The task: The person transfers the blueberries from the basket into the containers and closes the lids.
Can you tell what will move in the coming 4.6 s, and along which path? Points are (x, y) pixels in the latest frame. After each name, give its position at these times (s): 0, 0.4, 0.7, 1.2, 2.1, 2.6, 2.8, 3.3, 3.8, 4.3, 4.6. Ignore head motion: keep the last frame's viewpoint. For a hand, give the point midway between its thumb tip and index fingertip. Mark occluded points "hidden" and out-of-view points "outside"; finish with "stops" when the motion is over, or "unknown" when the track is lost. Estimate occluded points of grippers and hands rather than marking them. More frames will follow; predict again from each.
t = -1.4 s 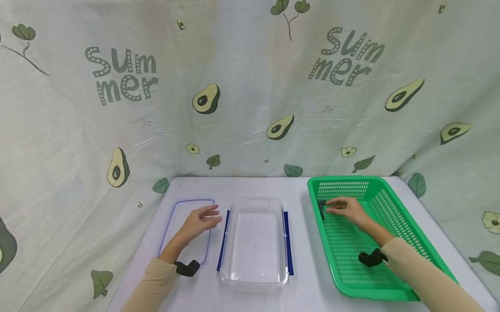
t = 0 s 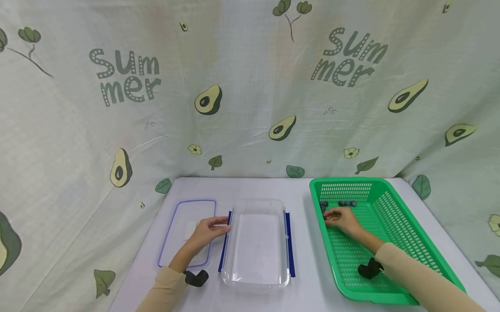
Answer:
blueberry: (325, 218) (325, 217) (326, 215) (329, 206) (324, 199) (311, 200) (303, 202) (286, 205) (271, 210) (264, 213) (261, 217)
right hand: (328, 222) (329, 221) (332, 217) (336, 208) (332, 201) (318, 203) (311, 203) (293, 208) (278, 213) (272, 217) (272, 217)

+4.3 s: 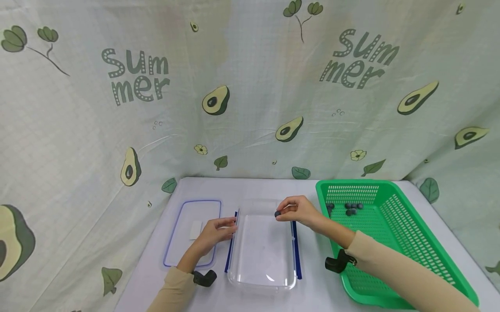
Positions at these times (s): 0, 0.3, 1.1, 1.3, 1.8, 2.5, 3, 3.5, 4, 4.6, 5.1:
blueberry: (277, 214) (276, 218) (262, 215) stops
right hand: (279, 218) (279, 218) (305, 199) (317, 194) (334, 193) (341, 201) (340, 207) (336, 216) (334, 217) (335, 215) (338, 211)

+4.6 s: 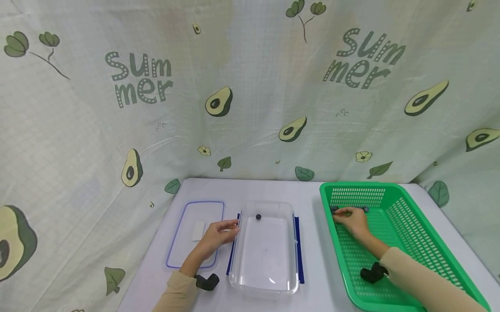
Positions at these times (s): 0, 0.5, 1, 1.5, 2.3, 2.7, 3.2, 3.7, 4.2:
blueberry: (334, 213) (334, 211) (339, 205) (338, 199) (317, 202) (302, 205) (281, 213) (274, 221) (261, 236)
right hand: (339, 218) (342, 214) (344, 208) (344, 201) (323, 203) (309, 204) (290, 214) (282, 222) (278, 228)

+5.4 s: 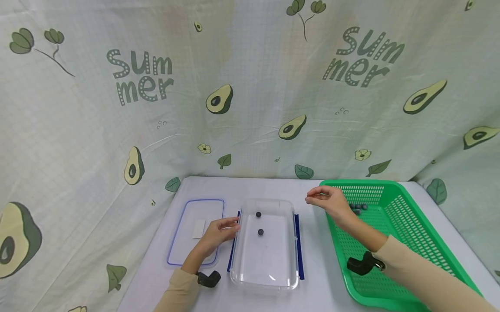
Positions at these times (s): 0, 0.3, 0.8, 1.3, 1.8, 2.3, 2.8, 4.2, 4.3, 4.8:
blueberry: (332, 207) (332, 207) (332, 207) (332, 207) (332, 207) (332, 207) (333, 208) (331, 196) (329, 195) (313, 195)
right hand: (309, 200) (322, 196) (339, 196) (344, 200) (340, 208) (338, 212) (338, 214) (336, 196) (333, 196) (318, 196)

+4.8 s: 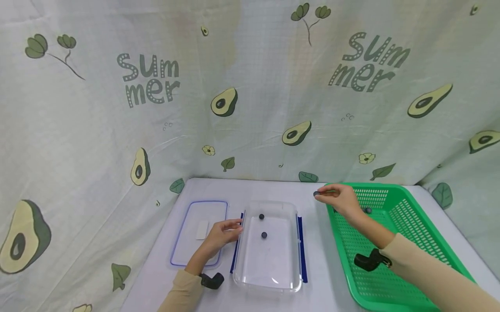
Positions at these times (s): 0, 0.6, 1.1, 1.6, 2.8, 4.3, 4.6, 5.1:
blueberry: (316, 194) (287, 203) (271, 223) stops
right hand: (321, 196) (290, 206) (282, 212) (282, 211) (318, 201) (366, 204) (371, 208) (371, 219)

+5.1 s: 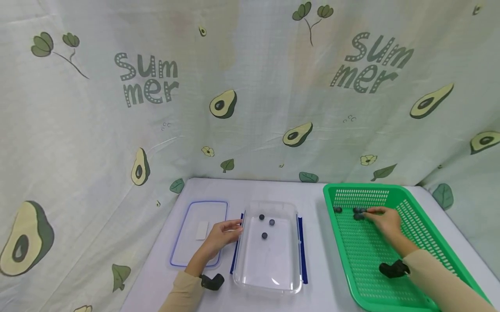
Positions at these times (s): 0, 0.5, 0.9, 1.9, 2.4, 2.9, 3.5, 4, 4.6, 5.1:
blueberry: (362, 216) (361, 217) (361, 217) (363, 213) (360, 204) (350, 196) (331, 192) (310, 194) (284, 208) (277, 218)
right hand: (372, 216) (368, 220) (368, 220) (371, 215) (367, 205) (355, 196) (335, 192) (315, 194) (287, 210) (280, 220)

